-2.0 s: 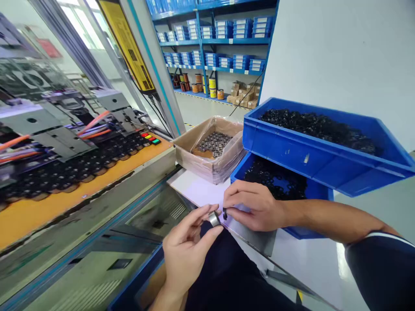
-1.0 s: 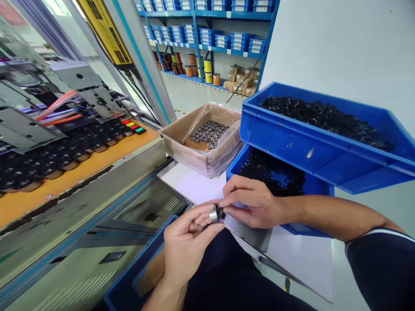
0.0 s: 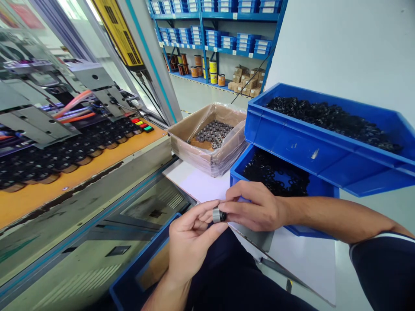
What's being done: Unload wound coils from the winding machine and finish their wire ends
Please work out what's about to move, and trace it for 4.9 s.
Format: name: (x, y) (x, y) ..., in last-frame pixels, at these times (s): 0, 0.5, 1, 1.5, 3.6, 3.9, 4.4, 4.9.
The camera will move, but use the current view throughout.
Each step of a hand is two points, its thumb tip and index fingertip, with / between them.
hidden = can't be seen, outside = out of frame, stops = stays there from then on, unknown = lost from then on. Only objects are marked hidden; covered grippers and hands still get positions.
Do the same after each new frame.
silver metal stator core: (217, 215) (217, 215) (216, 214) (218, 216) (167, 228) (186, 220) (218, 216) (214, 223)
black plastic pronged cap: hidden hidden hidden hidden hidden (224, 200) (223, 218) (221, 223)
left hand: (227, 222)/(220, 203) (227, 224)/(221, 202) (228, 222)/(220, 201) (230, 224)/(221, 201) (184, 234)/(171, 217) (200, 226)/(188, 208) (231, 224)/(222, 202) (228, 233)/(217, 209)

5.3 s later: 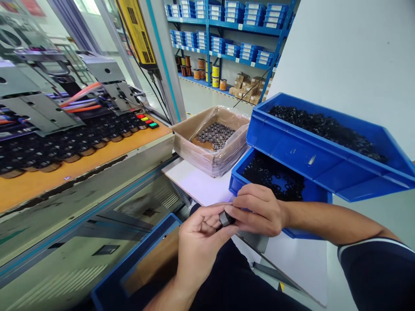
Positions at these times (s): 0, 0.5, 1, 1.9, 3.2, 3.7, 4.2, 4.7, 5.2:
silver metal stator core: (225, 219) (225, 217) (224, 214) (42, 183) hidden hidden hidden hidden hidden
black plastic pronged cap: (229, 215) (225, 211) (224, 208) hidden hidden hidden hidden hidden hidden
silver metal stator core: hidden hidden hidden hidden hidden hidden hidden (199, 147) (202, 209)
left hand: (236, 226)/(225, 207) (229, 221)/(225, 208) (225, 222)/(221, 195) (58, 187)/(47, 186) unknown
right hand: (229, 227)/(226, 215) (233, 218)/(228, 213) (231, 217)/(227, 210) (239, 199)/(233, 185) unknown

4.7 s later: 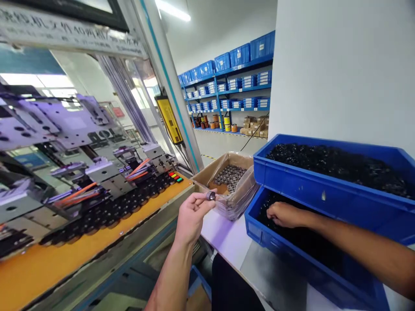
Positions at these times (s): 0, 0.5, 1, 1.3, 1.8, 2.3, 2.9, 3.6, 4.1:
silver metal stator core: (211, 196) (214, 258) (232, 258) (234, 258) (232, 261) (234, 263) (238, 267) (214, 266) (218, 262)
black plastic end cap: hidden (238, 253) (238, 262) (238, 258) (237, 262) (238, 264) hidden hidden hidden
left hand: (216, 196)/(209, 196) (218, 265)/(216, 255) (238, 268)/(231, 255) (245, 268)/(237, 246) (243, 270)/(235, 247) (244, 274)/(234, 249) (244, 274)/(242, 255) (223, 274)/(217, 257) (232, 269)/(225, 252)
right hand: (277, 218)/(271, 221) (241, 246)/(237, 249) (240, 258)/(238, 258) (242, 256)/(237, 255) (240, 266)/(236, 257) (240, 269)/(237, 258) (248, 265)/(236, 261) unknown

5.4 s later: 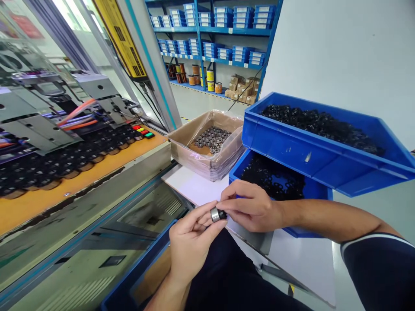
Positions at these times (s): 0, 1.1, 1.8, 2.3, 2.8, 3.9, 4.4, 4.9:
silver metal stator core: (215, 214) (217, 218) (218, 225) (220, 220) (220, 215) hidden hidden hidden
left hand: (225, 220)/(217, 200) (226, 223)/(210, 203) (225, 229)/(214, 217) (221, 223)/(219, 211) (213, 216)/(214, 202) outside unknown
right hand: (228, 209)/(219, 212) (227, 224)/(218, 214) (227, 226)/(219, 224) (226, 226)/(220, 217) (223, 224)/(220, 210) unknown

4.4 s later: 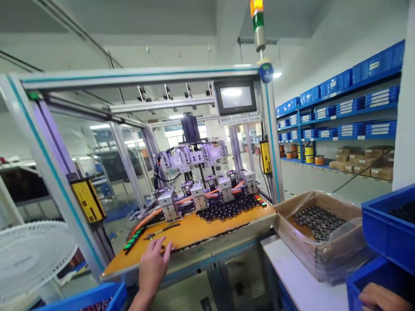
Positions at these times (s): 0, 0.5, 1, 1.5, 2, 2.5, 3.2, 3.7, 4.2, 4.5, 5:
black-handled wire cutters: (156, 234) (156, 234) (156, 234) (155, 234) (153, 210) (179, 176) (158, 169) (158, 175) (157, 175) (155, 175) (174, 163)
left hand: (170, 241)/(169, 237) (161, 251)/(164, 248) (153, 259)/(158, 248) (147, 261)/(154, 260) (158, 224)/(167, 238) (173, 230)/(172, 233) (169, 231)/(168, 231) stops

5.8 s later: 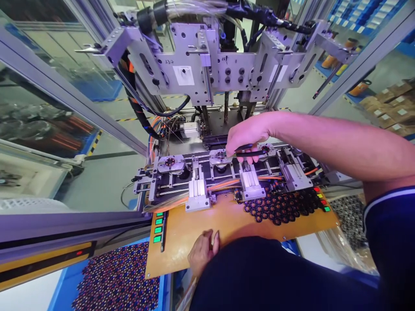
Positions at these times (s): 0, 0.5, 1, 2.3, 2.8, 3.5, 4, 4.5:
black-handled wire cutters: (239, 152) (244, 147) (297, 140) (322, 133) (334, 135) (334, 134) (329, 137) (263, 239)
right hand: (225, 162)/(235, 158) (234, 157)/(241, 157) (281, 149)/(292, 148) (318, 137)/(315, 138) (324, 137)/(329, 141) (327, 129)/(347, 139) (325, 140)/(318, 142) (285, 258)/(256, 233)

